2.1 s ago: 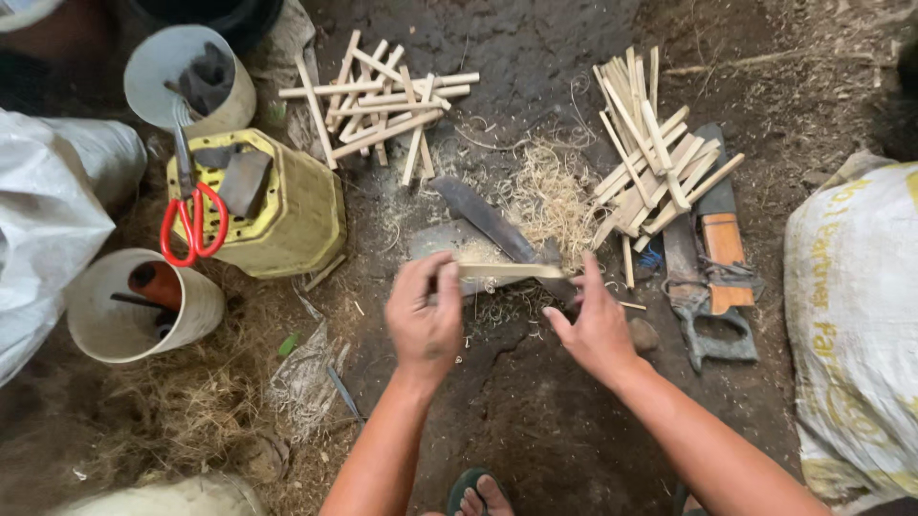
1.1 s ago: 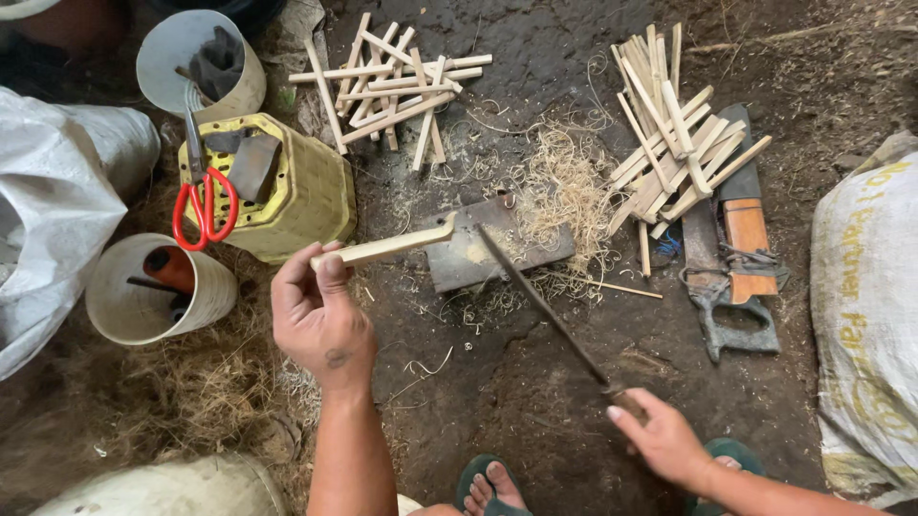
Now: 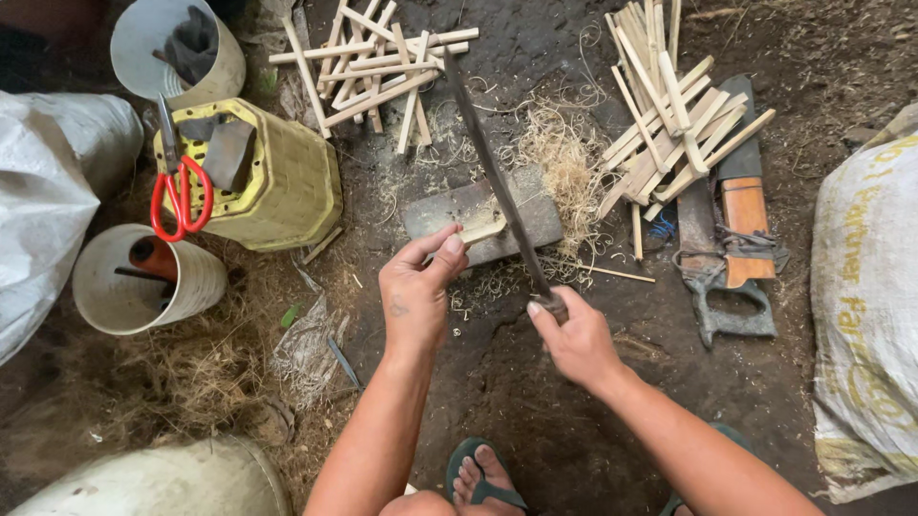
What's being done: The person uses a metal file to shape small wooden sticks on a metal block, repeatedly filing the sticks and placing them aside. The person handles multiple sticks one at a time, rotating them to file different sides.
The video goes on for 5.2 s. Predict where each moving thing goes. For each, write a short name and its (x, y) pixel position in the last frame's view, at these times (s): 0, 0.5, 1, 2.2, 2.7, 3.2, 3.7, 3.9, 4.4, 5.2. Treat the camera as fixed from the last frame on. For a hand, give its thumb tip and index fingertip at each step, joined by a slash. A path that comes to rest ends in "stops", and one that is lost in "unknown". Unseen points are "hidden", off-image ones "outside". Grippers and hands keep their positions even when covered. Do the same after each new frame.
flat pale wooden stick: (468, 239) (473, 236) (470, 240) (476, 237) (474, 238) (487, 239) (489, 239) (483, 246) (484, 245) (484, 253)
long dark blade with wooden handle: (514, 222) (498, 221) (503, 234) (510, 230) (517, 231) (480, 228) (464, 230) (497, 220) (479, 238) (551, 221)
left hand: (454, 240)/(455, 225) (459, 244)/(460, 229) (473, 248)/(471, 233) (463, 255)/(461, 240) (450, 261)/(451, 245) (459, 275)/(454, 266) (454, 285)/(455, 289) (441, 286)/(445, 281) (447, 286)/(448, 282) (450, 284)/(450, 281)
right hand: (534, 311)/(539, 309) (529, 293)/(543, 298) (526, 300)/(538, 317) (531, 304)/(540, 314) (549, 308)/(554, 298) (526, 311)/(530, 319) (524, 306)/(534, 313) (526, 307)/(542, 318) (537, 305)/(547, 316) (560, 290)/(577, 302)

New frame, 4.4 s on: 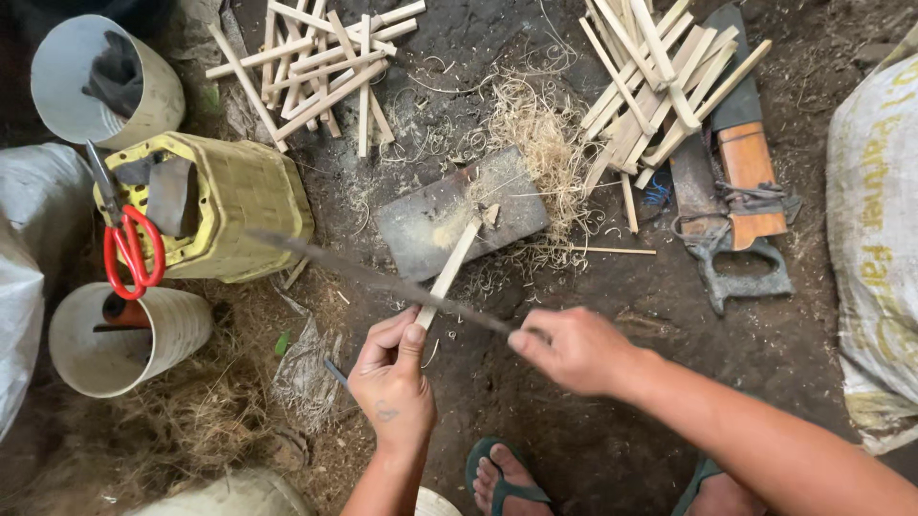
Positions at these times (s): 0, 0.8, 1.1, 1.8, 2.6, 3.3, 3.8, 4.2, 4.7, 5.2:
flat pale wooden stick: (450, 271) (451, 281) (457, 268) (458, 246) (454, 237) (388, 268) (375, 306) (366, 332) (300, 348) (335, 361)
long dark blade with wooden handle: (423, 294) (505, 252) (443, 287) (502, 243) (510, 235) (558, 216) (549, 151) (526, 204) (501, 292) (558, 170)
gray rectangular block: (462, 215) (462, 215) (462, 215) (462, 215) (462, 215) (462, 215) (462, 217) (452, 270) (439, 291) (478, 258)
left hand: (416, 324)/(418, 318) (418, 323)/(420, 316) (424, 319)/(424, 307) (422, 276)/(426, 267) (416, 281)/(418, 270) (293, 251)/(298, 234) (403, 256)/(389, 256) (376, 316)/(364, 311) (329, 318)/(301, 298) (444, 340)/(415, 255)
right hand: (519, 324)/(535, 329) (544, 300)/(567, 306) (532, 336)/(540, 335) (539, 300)/(549, 317) (534, 284)/(546, 298) (576, 290)/(585, 310) (550, 229)/(560, 221) (536, 273)/(547, 252) (531, 347)/(545, 340) (547, 260)/(562, 259)

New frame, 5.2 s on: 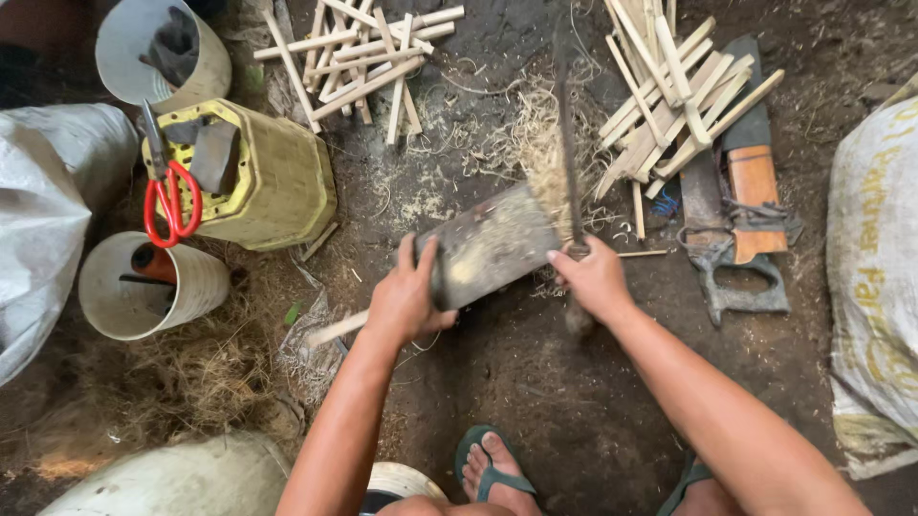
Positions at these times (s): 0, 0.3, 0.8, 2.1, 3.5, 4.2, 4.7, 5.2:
flat pale wooden stick: (344, 328) (367, 296) (430, 204) (505, 243) (500, 231) (496, 241) stops
long dark blade with wooden handle: (569, 172) (618, 148) (599, 150) (532, 244) (504, 258) (517, 263) (474, 267) (448, 266)
gray rectangular block: (488, 245) (515, 231) (508, 212) stops
left hand: (448, 321)/(429, 238) (471, 304)/(462, 220) (388, 190)/(390, 152) (502, 284)/(488, 276) (486, 273)/(474, 270) (481, 284)/(473, 277) (470, 295)/(470, 283) (467, 287)/(461, 276)
right hand: (551, 256)/(565, 257) (576, 246)/(595, 241) (581, 255)/(595, 247) (561, 298)/(568, 326) (552, 297)/(558, 317) (547, 303)/(556, 329) (545, 310)/(556, 326) (539, 329)/(549, 338)

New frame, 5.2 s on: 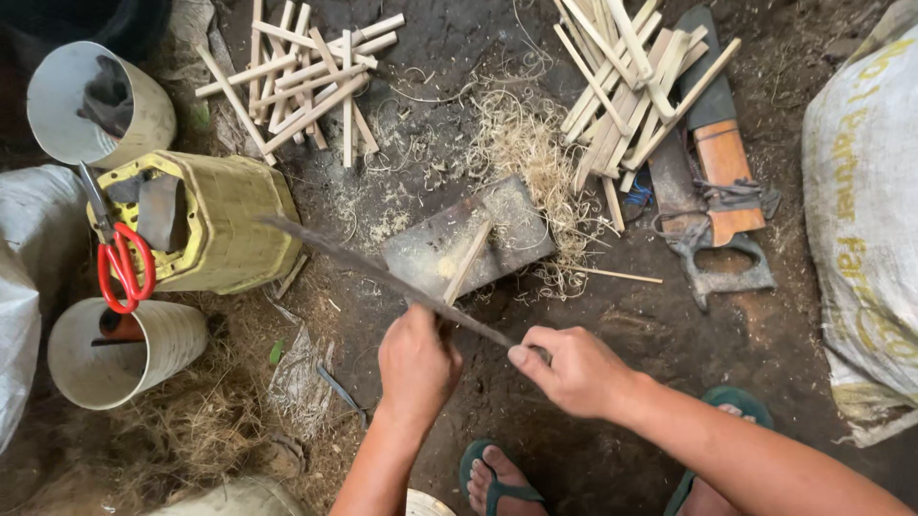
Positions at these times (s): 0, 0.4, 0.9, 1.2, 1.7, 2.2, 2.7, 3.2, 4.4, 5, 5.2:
flat pale wooden stick: (465, 265) (462, 274) (461, 273) (455, 278) (458, 272) (460, 276) (451, 270) (452, 270) (436, 285) (458, 282) (462, 277)
long dark blade with wooden handle: (423, 298) (438, 297) (520, 258) (506, 284) (473, 267) (457, 295) (505, 249) (485, 277) (497, 259) (505, 258) (488, 287)
left hand: (442, 322)/(435, 312) (440, 326)/(429, 311) (445, 326)/(436, 316) (440, 311)/(427, 305) (439, 312)/(428, 305) (442, 312)/(430, 304) (436, 311)/(424, 305) (432, 306)/(426, 300) (433, 313)/(434, 296) (437, 299)/(430, 284) (436, 301)/(426, 292)
right hand: (523, 355)/(537, 360) (524, 332)/(541, 346) (545, 301)/(558, 315) (539, 327)/(554, 344) (534, 327)/(561, 340) (529, 327)/(552, 337) (531, 299)/(557, 313) (528, 312)/(551, 324) (544, 301)/(563, 322) (537, 311)/(548, 342) (522, 332)/(534, 347)

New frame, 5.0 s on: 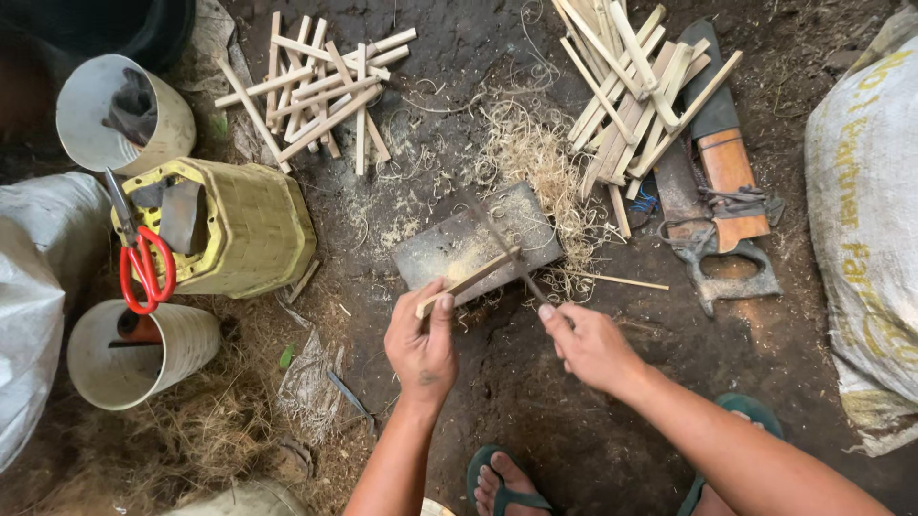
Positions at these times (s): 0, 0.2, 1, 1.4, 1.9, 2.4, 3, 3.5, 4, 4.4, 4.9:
flat pale wooden stick: (468, 281) (471, 276) (467, 279) (462, 292) (461, 293) (470, 290) (479, 286) (486, 287) (486, 284) (476, 279) (462, 285)
long dark blade with wooden handle: (514, 258) (496, 286) (481, 268) (523, 271) (519, 269) (439, 294) (518, 249) (519, 272) (492, 292) (461, 301) (524, 265)
left hand: (446, 298)/(439, 282) (445, 300)/(435, 291) (440, 307)/(432, 299) (447, 312)/(439, 307) (449, 322)/(443, 311) (450, 327)/(447, 318) (454, 332)/(454, 323) (469, 336)/(469, 324) (466, 340)/(467, 328) (454, 325)/(446, 320) (451, 320)/(439, 314)
right hand: (545, 311)/(555, 341) (530, 331)/(542, 347) (530, 325)/(549, 347) (541, 304)/(557, 328) (559, 305)/(571, 330) (524, 337)/(540, 343) (557, 288)/(580, 304) (560, 308)/(580, 319) (551, 323)/(573, 337) (545, 336)/(561, 333) (549, 311)/(566, 327)

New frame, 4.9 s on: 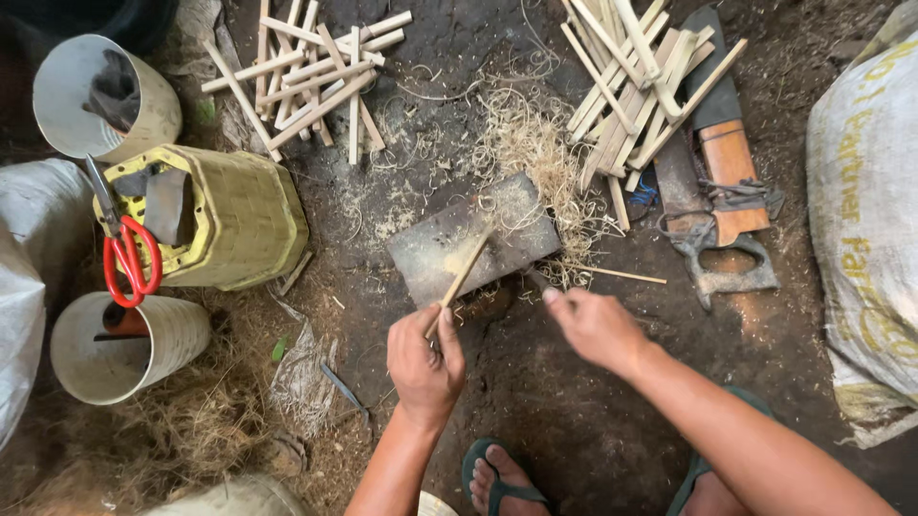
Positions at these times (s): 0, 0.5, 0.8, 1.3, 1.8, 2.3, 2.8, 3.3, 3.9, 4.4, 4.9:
flat pale wooden stick: (459, 280) (434, 288) (385, 297) (434, 311) (432, 316) (420, 327) (465, 277) (438, 268) (453, 288) (467, 268) (464, 277)
long dark blade with wooden handle: (519, 261) (526, 248) (517, 238) (473, 268) (473, 268) (473, 268) (473, 268) (482, 254) (505, 270) (425, 309) (454, 289)
left hand: (447, 315)/(435, 310) (406, 322)/(400, 311) (302, 335)/(309, 322) (356, 317)/(364, 305) (353, 309)/(362, 302) (355, 314)/(361, 305) (426, 294)/(434, 272) (430, 324)/(448, 326) (433, 324)/(443, 301) (440, 320)/(446, 322) (432, 320)/(456, 307)
right hand: (544, 307)/(560, 323) (567, 278)/(597, 290) (546, 272)/(572, 252) (528, 304)/(518, 299) (553, 306)/(536, 309) (571, 280)/(568, 261) (491, 330)/(472, 341) (536, 306)/(558, 261) (543, 330)/(535, 329) (512, 361)/(529, 365) (521, 334)/(543, 345)

